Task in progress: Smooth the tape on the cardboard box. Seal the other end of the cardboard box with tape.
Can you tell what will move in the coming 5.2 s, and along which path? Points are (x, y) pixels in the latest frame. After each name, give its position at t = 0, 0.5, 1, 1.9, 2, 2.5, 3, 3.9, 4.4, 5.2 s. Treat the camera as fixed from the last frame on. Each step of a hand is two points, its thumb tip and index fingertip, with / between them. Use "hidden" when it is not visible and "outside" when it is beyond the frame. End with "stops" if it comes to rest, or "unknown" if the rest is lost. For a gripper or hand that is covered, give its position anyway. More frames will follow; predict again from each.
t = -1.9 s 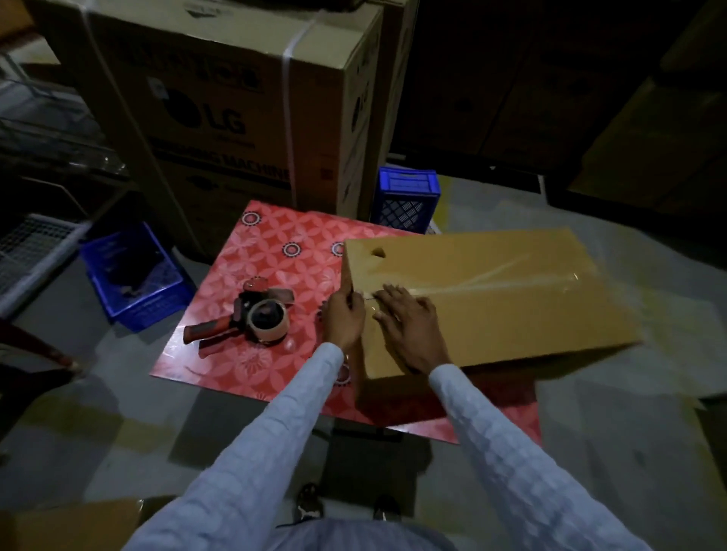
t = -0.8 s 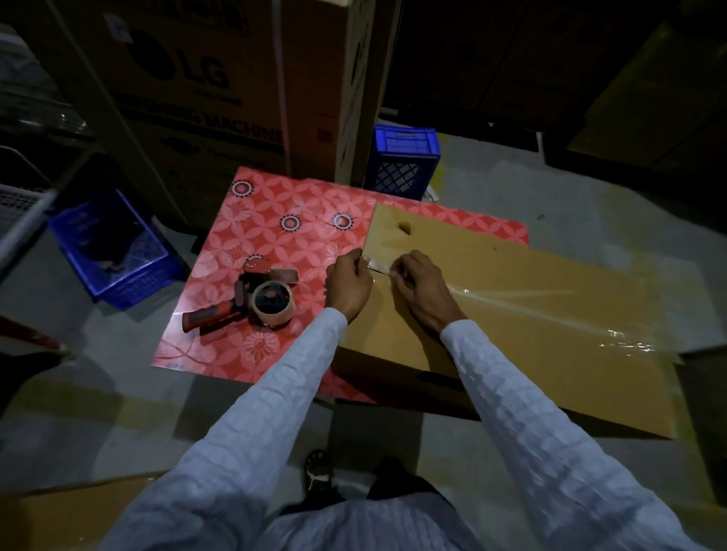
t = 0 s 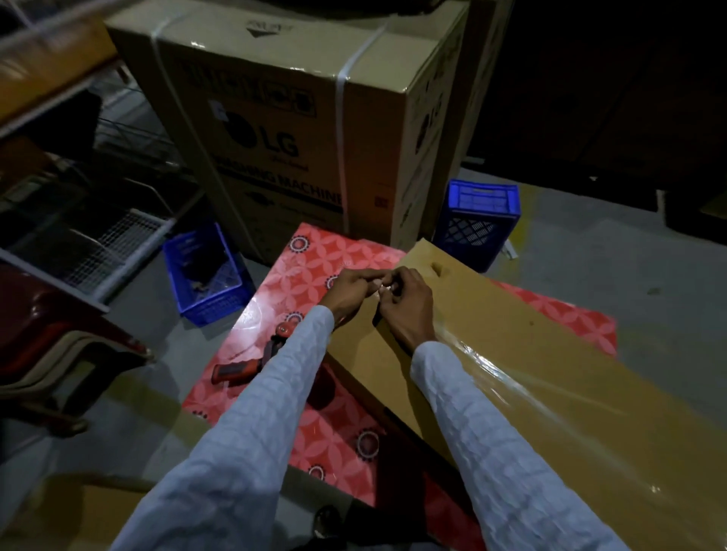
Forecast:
long brown cardboard box: (525, 407) (523, 400) (501, 409) (469, 385) (469, 385) (469, 385) (491, 424) (449, 432) stops
red tape dispenser with tape roll: (276, 352) (276, 352) (276, 352) (268, 361) (270, 359) (255, 287) (305, 243) (401, 227) (393, 217) (384, 235)
left hand: (375, 289)/(390, 278) (377, 290)/(382, 295) (339, 297)/(351, 295) (258, 373)/(254, 353) (258, 370)/(254, 357) (247, 299)/(249, 315) (298, 253)/(317, 276) (380, 234)/(380, 253) (373, 227)/(372, 243) (362, 244)/(358, 262)
right hand: (388, 293)/(389, 290) (390, 294)/(385, 287) (378, 284)/(377, 278) (288, 352)/(301, 347) (287, 351)/(301, 347) (267, 290)/(273, 284) (420, 270)/(453, 271) (449, 230)/(434, 241) (414, 244)/(397, 257) (434, 247)/(428, 245)

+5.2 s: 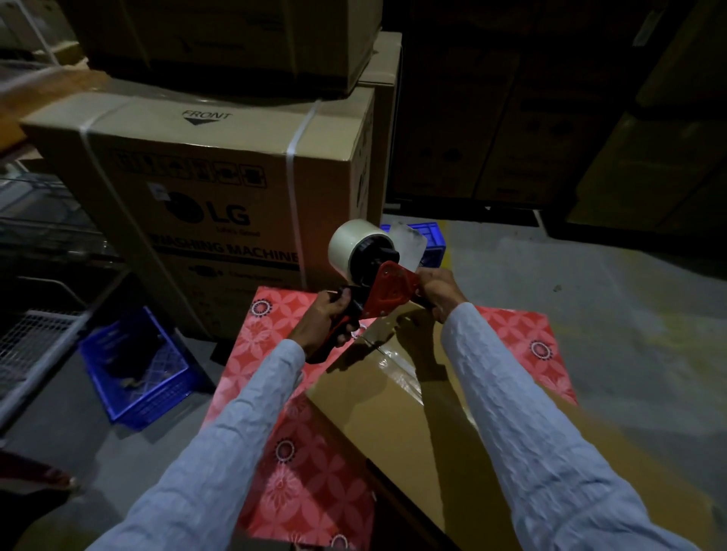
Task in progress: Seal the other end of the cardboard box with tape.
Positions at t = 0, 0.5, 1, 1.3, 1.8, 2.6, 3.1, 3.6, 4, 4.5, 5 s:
long brown cardboard box: (477, 454) (477, 454) (477, 454) (477, 454) (477, 454) (477, 454) (477, 454) (477, 454) (477, 454) (477, 455) (478, 477)
red tape dispenser with tape roll: (369, 279) (355, 299) (341, 324) (345, 323) (343, 324) (342, 323) (344, 328) (322, 353) (296, 373) (300, 380) (303, 371)
left hand: (353, 291)/(354, 308) (338, 314)/(349, 335) (326, 341)/(335, 365) (327, 344)/(336, 367) (330, 343)/(335, 371) (326, 343)/(331, 371) (326, 348)/(332, 374) (306, 375)/(307, 402) (283, 389)/(293, 406) (285, 398)/(294, 422) (280, 397)/(291, 416)
right hand: (409, 282)/(405, 281) (402, 283)/(403, 280) (400, 284)/(403, 281) (404, 283)/(408, 281) (400, 290)/(411, 289) (395, 286)/(404, 290) (398, 292)/(406, 290) (396, 290)/(405, 290) (398, 289)/(407, 288) (377, 322)/(400, 296) (354, 338)/(378, 327)

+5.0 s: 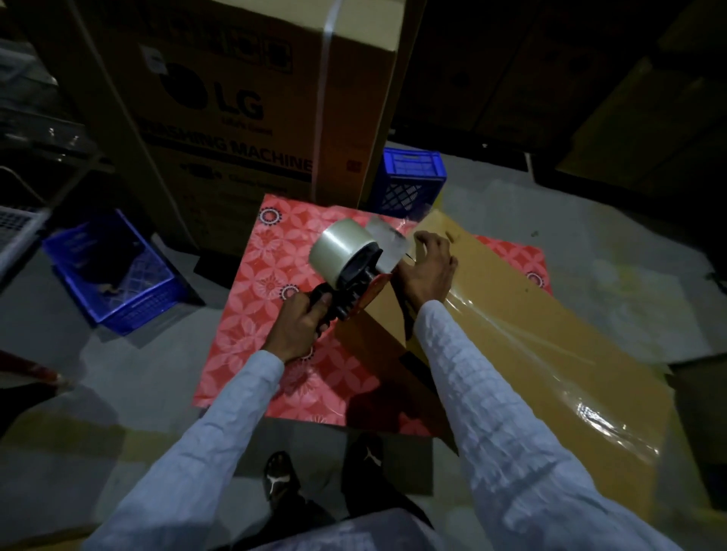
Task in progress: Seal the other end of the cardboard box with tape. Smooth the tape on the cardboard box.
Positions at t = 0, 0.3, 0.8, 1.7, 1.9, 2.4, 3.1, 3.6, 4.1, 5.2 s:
long brown cardboard box: (511, 369) (507, 372) (516, 370) (514, 363) (515, 342) (526, 330) (523, 328) stops
red tape dispenser with tape roll: (350, 273) (324, 300) (306, 319) (317, 310) (342, 301) (347, 314) (346, 307) (336, 322) (306, 351) (314, 360)
left hand: (332, 293)/(331, 315) (303, 321)/(305, 342) (290, 344)/(294, 363) (306, 329)/(308, 352) (325, 323)/(322, 347) (333, 339)/(330, 371) (335, 334)/(344, 349) (328, 352)/(327, 361) (292, 368)/(284, 356) (366, 270)/(363, 280)
right hand: (395, 248)/(415, 241) (385, 247)/(411, 241) (385, 247)/(414, 240) (370, 289)/(387, 260) (385, 276)/(396, 254) (376, 270)/(399, 249) (323, 316)/(372, 268) (320, 339)/(353, 300) (304, 369)/(340, 332) (403, 261)/(405, 254)

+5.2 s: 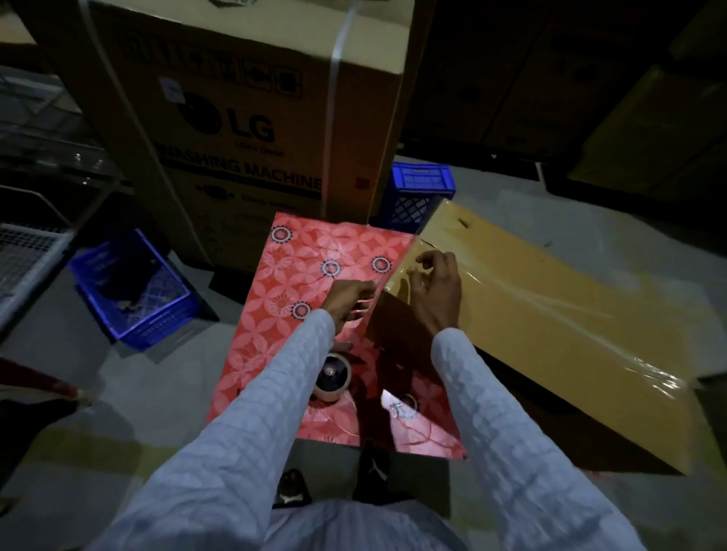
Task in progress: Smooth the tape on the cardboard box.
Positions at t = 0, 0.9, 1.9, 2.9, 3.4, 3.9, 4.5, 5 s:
long brown cardboard box: (540, 335) (539, 323) (528, 319) (529, 327) (532, 330) (543, 341) (542, 348) (538, 347)
left hand: (378, 283)/(375, 292) (368, 292)/(373, 285) (376, 299)/(386, 283) (375, 315)/(398, 292) (412, 249)/(419, 262) (412, 255)/(422, 268) (418, 252)/(427, 260) (412, 251)/(413, 243)
right hand: (414, 273)/(417, 266) (383, 280)/(402, 247) (392, 266)/(407, 252) (393, 295)/(408, 265) (429, 253)/(448, 235) (425, 277)/(438, 257) (427, 242)/(447, 229) (423, 243)/(438, 238)

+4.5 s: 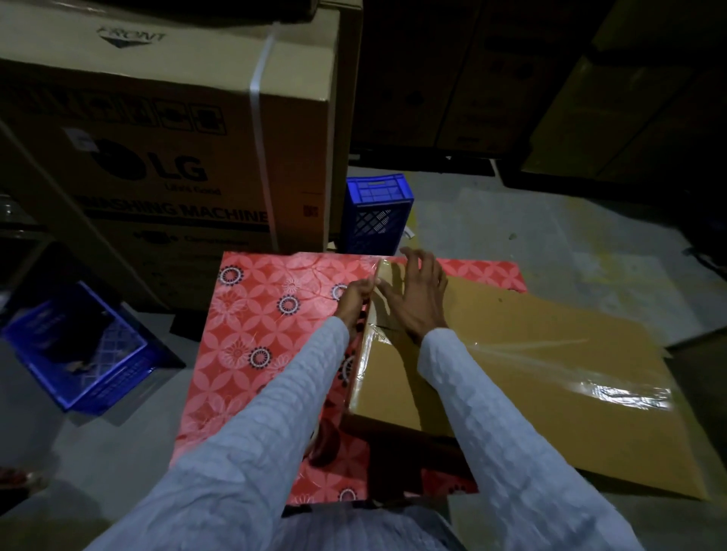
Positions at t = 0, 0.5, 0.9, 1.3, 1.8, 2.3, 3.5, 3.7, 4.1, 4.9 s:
long brown cardboard box: (511, 375) (507, 373) (506, 367) (505, 364) (508, 367) (498, 362) (472, 335) (471, 335) (477, 360) (505, 301)
left hand: (372, 285)/(383, 293) (367, 283)/(368, 273) (369, 271)/(369, 257) (368, 269)/(369, 264) (367, 283)/(376, 265) (387, 286)/(384, 257) (413, 307)/(404, 270) (417, 304)/(416, 275) (420, 411)/(398, 359) (384, 295)/(366, 269)
right hand: (378, 276)/(399, 258) (375, 276)/(393, 267) (373, 274)/(394, 265) (374, 274)/(394, 265) (380, 274)/(387, 261) (414, 291)/(424, 258) (489, 298)/(526, 275) (494, 307)/(543, 300) (497, 365)/(529, 344) (438, 329)/(439, 288)

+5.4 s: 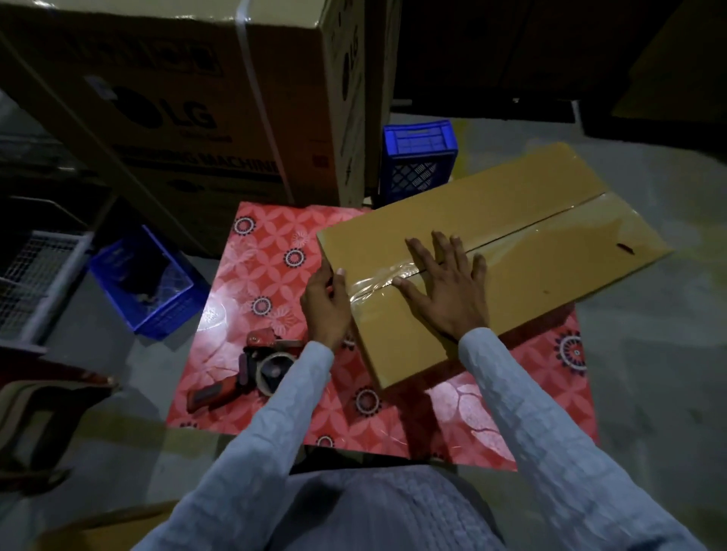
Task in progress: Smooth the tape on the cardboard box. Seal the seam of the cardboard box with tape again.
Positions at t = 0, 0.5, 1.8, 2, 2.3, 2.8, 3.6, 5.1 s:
long brown cardboard box: (477, 259) (460, 308) (476, 364) (472, 365) (461, 365) (448, 363) (428, 374) (428, 374)
red tape dispenser with tape roll: (258, 373) (258, 373) (258, 373) (258, 373) (258, 373) (258, 373) (248, 367) (328, 176)
left hand: (338, 270)/(339, 260) (334, 240)/(336, 232) (350, 232)/(362, 219) (350, 239)/(362, 221) (342, 248)/(351, 231) (253, 323)/(257, 316) (236, 380)/(229, 378) (309, 211)/(309, 220)
right hand: (399, 275)/(417, 238) (375, 278)/(415, 257) (365, 276)/(377, 247) (367, 274)/(379, 244) (342, 261)/(353, 233) (320, 272)/(326, 247) (280, 256)/(287, 248) (374, 188)/(373, 188)

